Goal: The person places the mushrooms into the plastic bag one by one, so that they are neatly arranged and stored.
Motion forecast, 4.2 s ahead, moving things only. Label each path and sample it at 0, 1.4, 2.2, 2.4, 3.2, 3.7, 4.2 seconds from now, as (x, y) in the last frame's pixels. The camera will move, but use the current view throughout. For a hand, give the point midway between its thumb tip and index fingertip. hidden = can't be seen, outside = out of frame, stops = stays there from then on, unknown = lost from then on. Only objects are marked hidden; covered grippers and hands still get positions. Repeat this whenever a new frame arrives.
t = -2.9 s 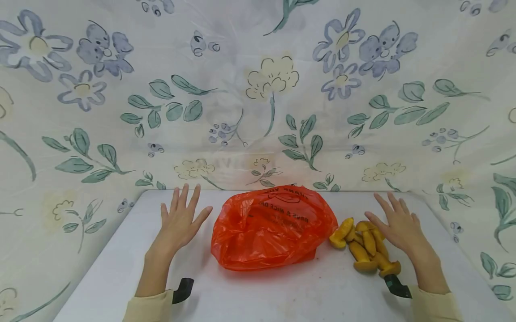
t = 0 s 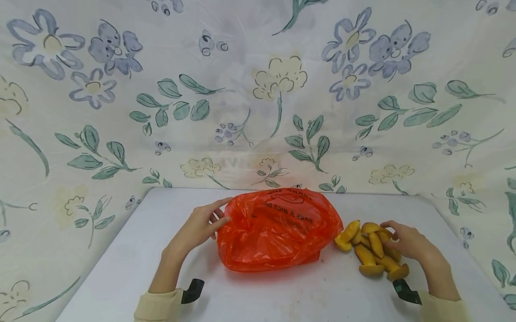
yellow mushroom with a wide cap: (390, 245) (394, 222) (375, 213) (374, 212) (353, 198) (335, 196) (318, 198)
right hand: (368, 234) (376, 218) (357, 209) (355, 208) (334, 195) (318, 194) (300, 196)

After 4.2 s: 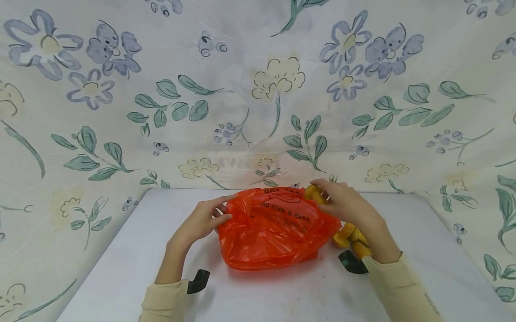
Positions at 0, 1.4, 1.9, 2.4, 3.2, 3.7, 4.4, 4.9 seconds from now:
yellow mushroom with a wide cap: (317, 197) (285, 211) (278, 215) (275, 218) (274, 220) (276, 221) stops
right hand: (299, 195) (267, 209) (261, 211) (257, 215) (260, 220) (260, 222) (258, 214) (260, 213)

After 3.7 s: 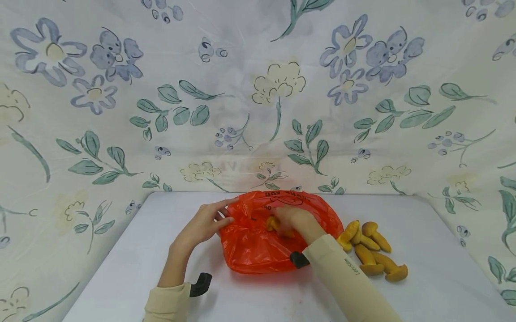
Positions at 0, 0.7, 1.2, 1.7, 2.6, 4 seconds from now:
right hand: (261, 227) (259, 218) (260, 218) (267, 214) (296, 208) (340, 223)

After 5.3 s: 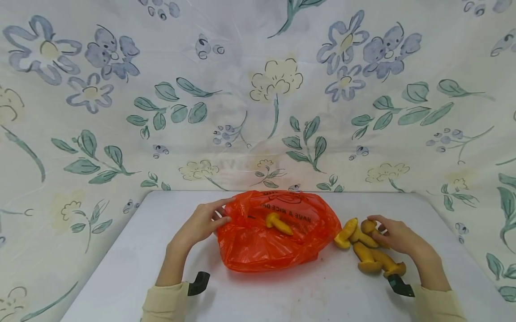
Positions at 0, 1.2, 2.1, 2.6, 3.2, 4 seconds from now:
yellow mushroom with a small brown cap: (374, 233) (376, 233) (377, 230) (377, 228) (378, 226) (378, 220)
right hand: (354, 228) (356, 228) (357, 226) (358, 226) (359, 223) (358, 218)

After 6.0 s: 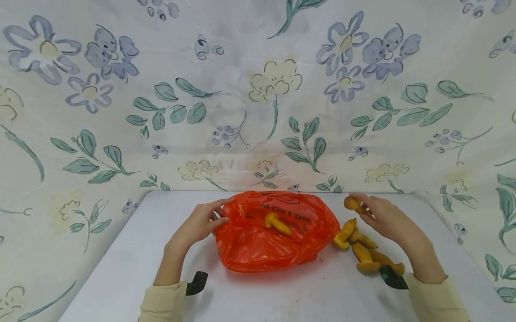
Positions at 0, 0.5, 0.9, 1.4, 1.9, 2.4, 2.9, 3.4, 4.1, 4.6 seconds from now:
yellow mushroom with a small brown cap: (356, 207) (344, 196) (332, 192) (311, 192) (293, 195) (284, 202) (277, 209) (279, 213) (283, 216) (287, 216)
right hand: (338, 206) (328, 198) (317, 193) (294, 194) (275, 197) (266, 203) (262, 208) (263, 211) (269, 214) (272, 215)

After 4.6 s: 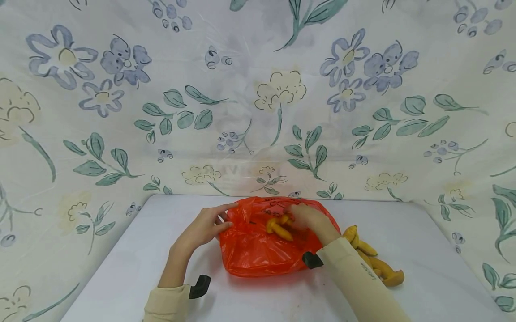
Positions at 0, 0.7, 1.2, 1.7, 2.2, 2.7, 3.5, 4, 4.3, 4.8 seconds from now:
right hand: (274, 219) (277, 220) (282, 226) (281, 223) (280, 222) (271, 215) (302, 204) (326, 213) (333, 221) (336, 227)

